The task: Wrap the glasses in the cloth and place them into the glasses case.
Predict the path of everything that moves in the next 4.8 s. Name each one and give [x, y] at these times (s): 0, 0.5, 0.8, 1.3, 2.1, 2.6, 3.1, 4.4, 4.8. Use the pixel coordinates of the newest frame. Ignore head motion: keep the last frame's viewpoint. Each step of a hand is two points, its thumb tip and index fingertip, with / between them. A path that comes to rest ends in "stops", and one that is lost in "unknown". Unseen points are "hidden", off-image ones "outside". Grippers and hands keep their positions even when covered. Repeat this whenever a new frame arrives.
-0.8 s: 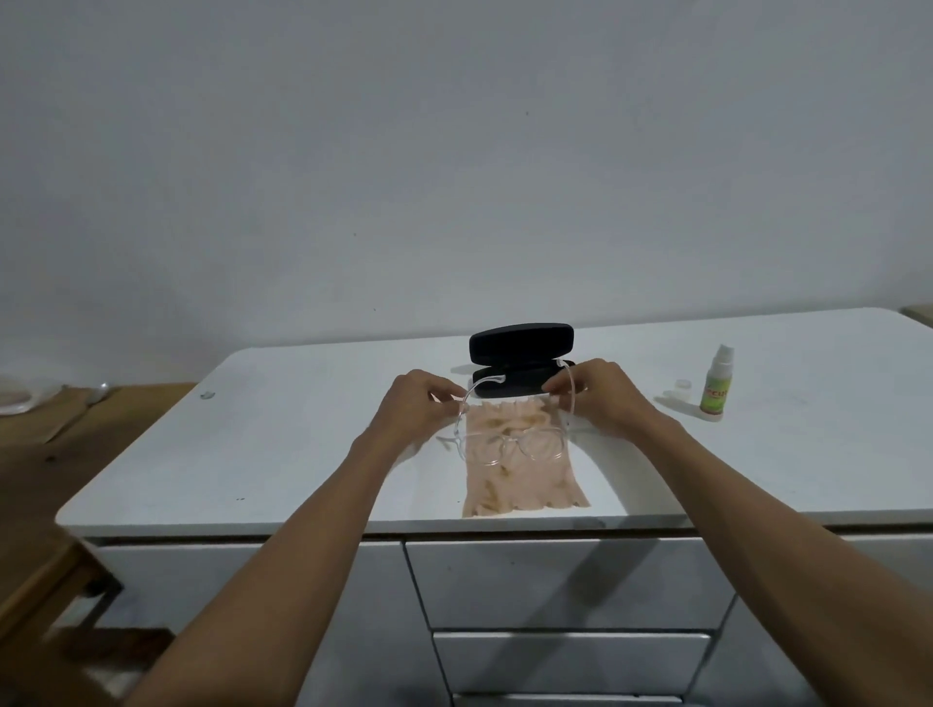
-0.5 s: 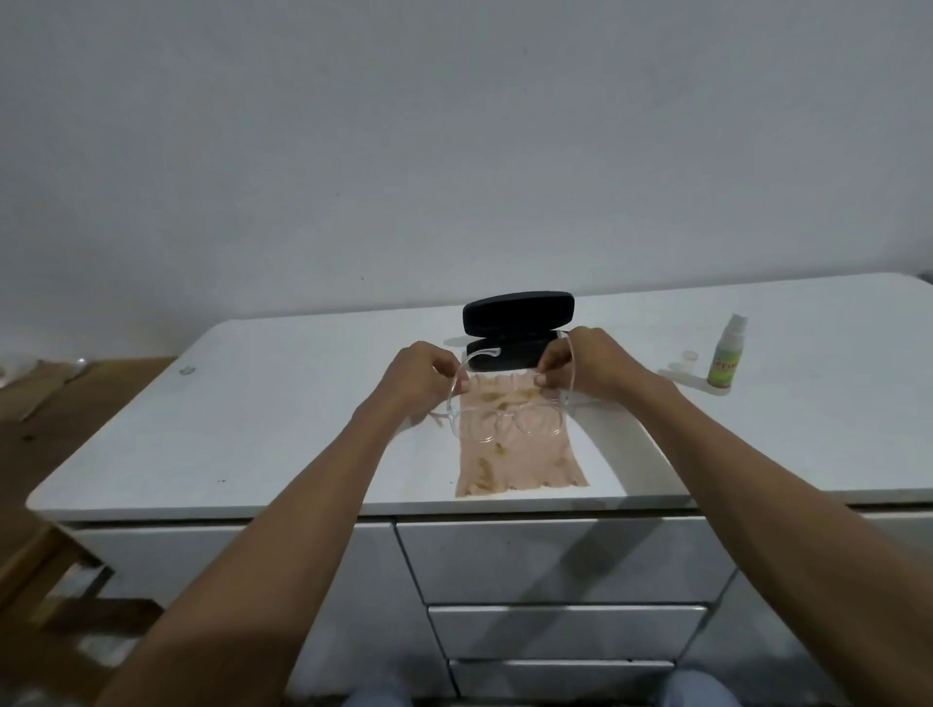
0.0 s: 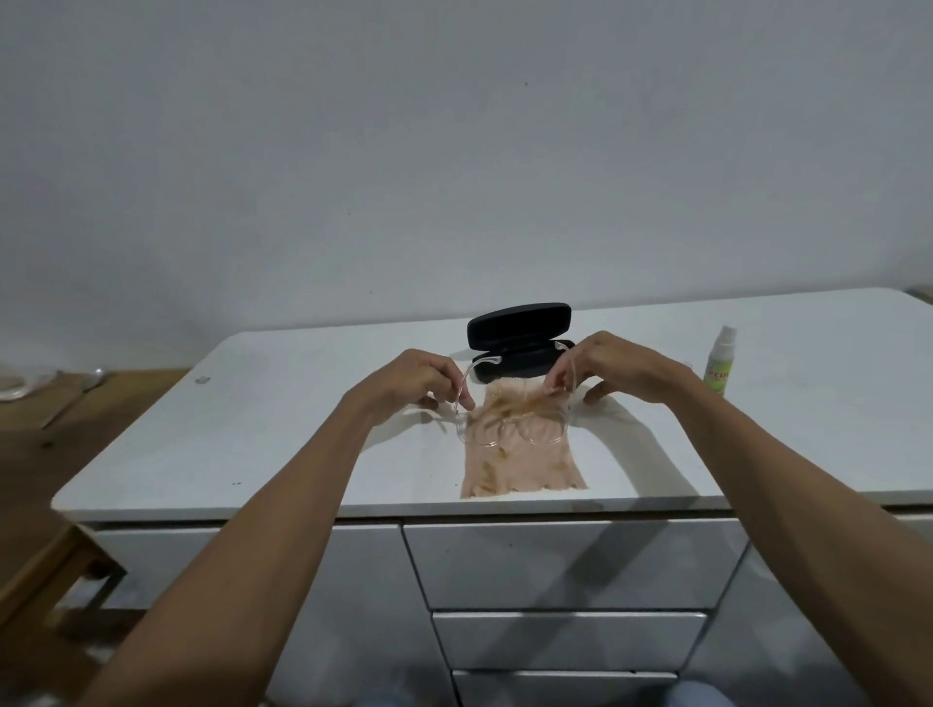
clear-framed glasses: [518, 424] [518, 424] [518, 424] [518, 424] [516, 412] [506, 407] [510, 417] [509, 332] [513, 347]
peach cleaning cloth: [519, 440] [519, 454] [520, 458] [515, 432] [513, 431] [513, 431] [511, 431] [511, 347] [515, 359]
left hand: [442, 401]/[460, 398] [431, 427]/[438, 418] [480, 494]/[482, 473] [470, 430]/[473, 430] [450, 404]/[463, 393] [454, 405]/[476, 393] [488, 450]/[484, 406] [480, 337]/[481, 328] [490, 348]/[490, 337]
right hand: [581, 382]/[555, 395] [602, 404]/[590, 401] [576, 477]/[562, 462] [558, 416]/[560, 420] [566, 387]/[571, 381] [540, 396]/[527, 386] [530, 447]/[526, 397] [535, 324]/[534, 316] [544, 341]/[542, 339]

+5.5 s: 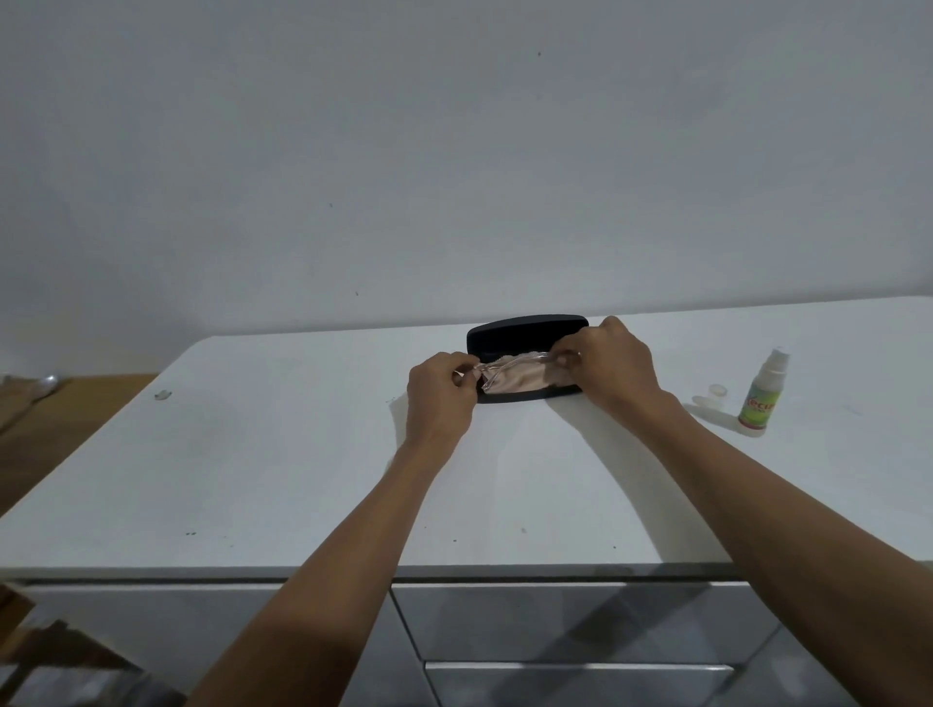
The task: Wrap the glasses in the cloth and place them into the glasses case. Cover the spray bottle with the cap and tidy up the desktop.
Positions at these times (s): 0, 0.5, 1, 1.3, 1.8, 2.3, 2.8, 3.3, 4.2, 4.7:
black glasses case: [526, 356] [526, 356] [531, 371] [530, 374] [510, 331] [502, 319] stops
small spray bottle with green label: [762, 392] [762, 392] [762, 392] [762, 392] [762, 392] [762, 392] [762, 392] [761, 387] [755, 387] [726, 369]
small clear bottle cap: [716, 395] [716, 395] [716, 395] [716, 395] [716, 395] [716, 395] [716, 395] [713, 394] [769, 347] [735, 333]
left hand: [468, 375]/[476, 364] [476, 313]/[464, 308] [498, 376]/[497, 357] [497, 402]/[495, 364] [481, 354]/[477, 327] [474, 339]/[471, 311] [673, 361]/[663, 322] [707, 415]/[732, 409] [783, 367]/[787, 348] [612, 375]/[582, 354]
right hand: [567, 354]/[550, 351] [562, 309]/[569, 292] [569, 375]/[573, 365] [565, 395]/[575, 372] [544, 342]/[551, 325] [537, 328]/[538, 313] [694, 253]/[706, 232] [745, 400]/[765, 376] [753, 402]/[754, 386] [723, 381]/[728, 363]

